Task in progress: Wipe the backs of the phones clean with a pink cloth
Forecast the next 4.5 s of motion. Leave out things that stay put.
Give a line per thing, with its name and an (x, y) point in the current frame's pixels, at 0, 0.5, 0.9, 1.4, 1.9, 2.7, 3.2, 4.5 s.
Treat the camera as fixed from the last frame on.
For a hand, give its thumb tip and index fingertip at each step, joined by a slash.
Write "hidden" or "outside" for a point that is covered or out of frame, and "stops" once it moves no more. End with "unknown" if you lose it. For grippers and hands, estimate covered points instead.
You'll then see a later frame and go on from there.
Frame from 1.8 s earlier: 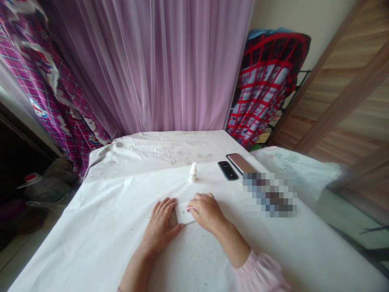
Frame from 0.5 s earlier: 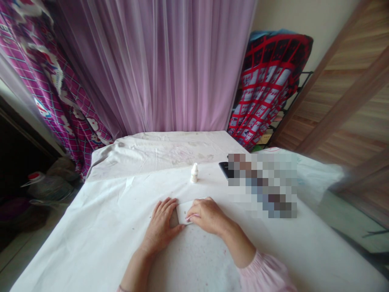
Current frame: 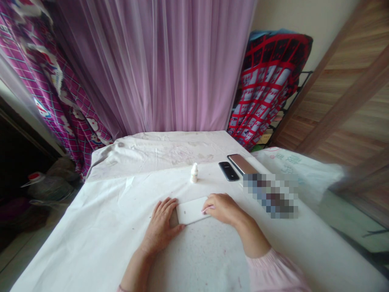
small pink cloth: (206, 210) (213, 202) (209, 199) (198, 202) (180, 212) (186, 220) (202, 212) (192, 203)
right hand: (208, 209)/(202, 212) (211, 203)/(208, 205) (207, 198)/(205, 201) (197, 200)/(196, 204) (181, 210)/(179, 212) (183, 219)/(181, 223) (202, 212)/(196, 215) (190, 202)/(189, 205)

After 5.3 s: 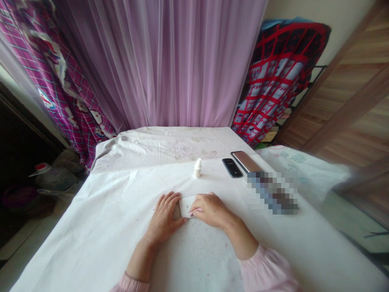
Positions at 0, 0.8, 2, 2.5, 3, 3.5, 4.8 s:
white smartphone: (191, 206) (199, 207) (191, 215) (191, 216) (196, 224) (197, 232) (197, 223)
small pink cloth: (194, 212) (213, 190) (205, 226) (209, 210) (204, 201) (200, 206) (192, 200)
left hand: (185, 218)/(182, 198) (182, 234)/(183, 220) (189, 235)/(183, 213) (198, 234)/(183, 215) (195, 247)/(187, 228) (191, 265)/(198, 252) (215, 267)/(203, 242)
right hand: (193, 210)/(188, 214) (211, 188)/(208, 188) (206, 223)/(199, 222) (209, 209)/(202, 207) (204, 201)/(199, 199) (200, 205)/(195, 204) (192, 199)/(187, 200)

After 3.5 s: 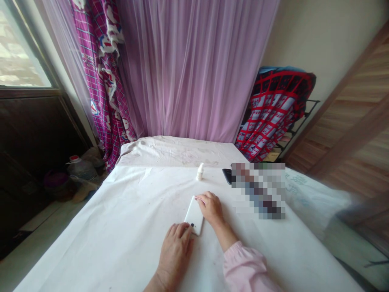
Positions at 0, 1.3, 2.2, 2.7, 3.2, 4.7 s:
small pink cloth: (199, 200) (194, 195) (191, 199) (192, 200) (193, 194) (197, 195)
left hand: (188, 238)/(194, 230) (206, 250)/(199, 229) (206, 254)/(202, 233) (208, 252)/(203, 231) (208, 250)/(203, 231) (204, 245)/(203, 231)
right hand: (199, 199)/(195, 198) (193, 194)/(190, 194) (189, 199)/(188, 200) (190, 200)/(187, 200) (192, 193)/(190, 194) (197, 195)/(193, 194)

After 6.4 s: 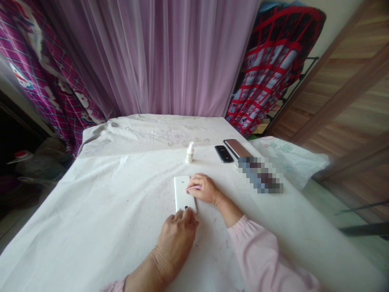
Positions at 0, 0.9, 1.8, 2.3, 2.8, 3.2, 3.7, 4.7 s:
small pink cloth: (192, 188) (190, 178) (192, 176) (192, 181) (190, 180) (190, 177) (190, 177) (191, 186)
left hand: (191, 222)/(191, 224) (180, 212)/(186, 203) (179, 210)/(185, 201) (179, 210)/(184, 201) (179, 210)/(184, 201) (180, 211)/(184, 202) (184, 217)/(186, 204) (184, 216)/(185, 204)
right hand: (188, 189)/(187, 191) (187, 177)/(185, 177) (189, 175)/(186, 175) (188, 181)/(187, 182) (188, 181)/(186, 182) (187, 176)/(186, 178) (187, 177)/(185, 178) (187, 188)/(186, 188)

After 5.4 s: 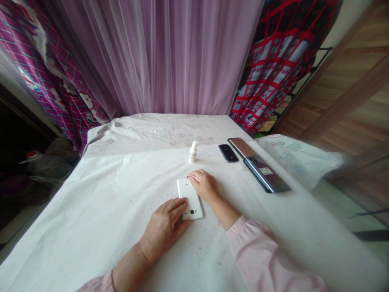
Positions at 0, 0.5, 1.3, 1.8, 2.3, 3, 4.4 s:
small pink cloth: (192, 178) (193, 182) (189, 180) (189, 179) (187, 186) (185, 180) (184, 180)
right hand: (190, 177)/(187, 177) (189, 182)/(187, 183) (186, 180)/(184, 181) (188, 178)/(184, 179) (183, 187)/(181, 189) (182, 179)/(179, 180) (181, 179)/(177, 180)

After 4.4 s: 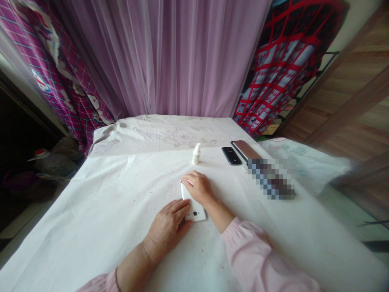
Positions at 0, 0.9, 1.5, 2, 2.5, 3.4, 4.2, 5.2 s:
small pink cloth: (187, 182) (190, 187) (188, 181) (191, 181) (202, 179) (198, 184) (192, 185) (187, 184)
right hand: (184, 180)/(180, 181) (184, 188)/(183, 188) (184, 180)/(182, 181) (188, 180)/(186, 181) (200, 179)/(197, 180) (197, 184)/(194, 185) (190, 185)/(187, 186) (184, 183)/(183, 184)

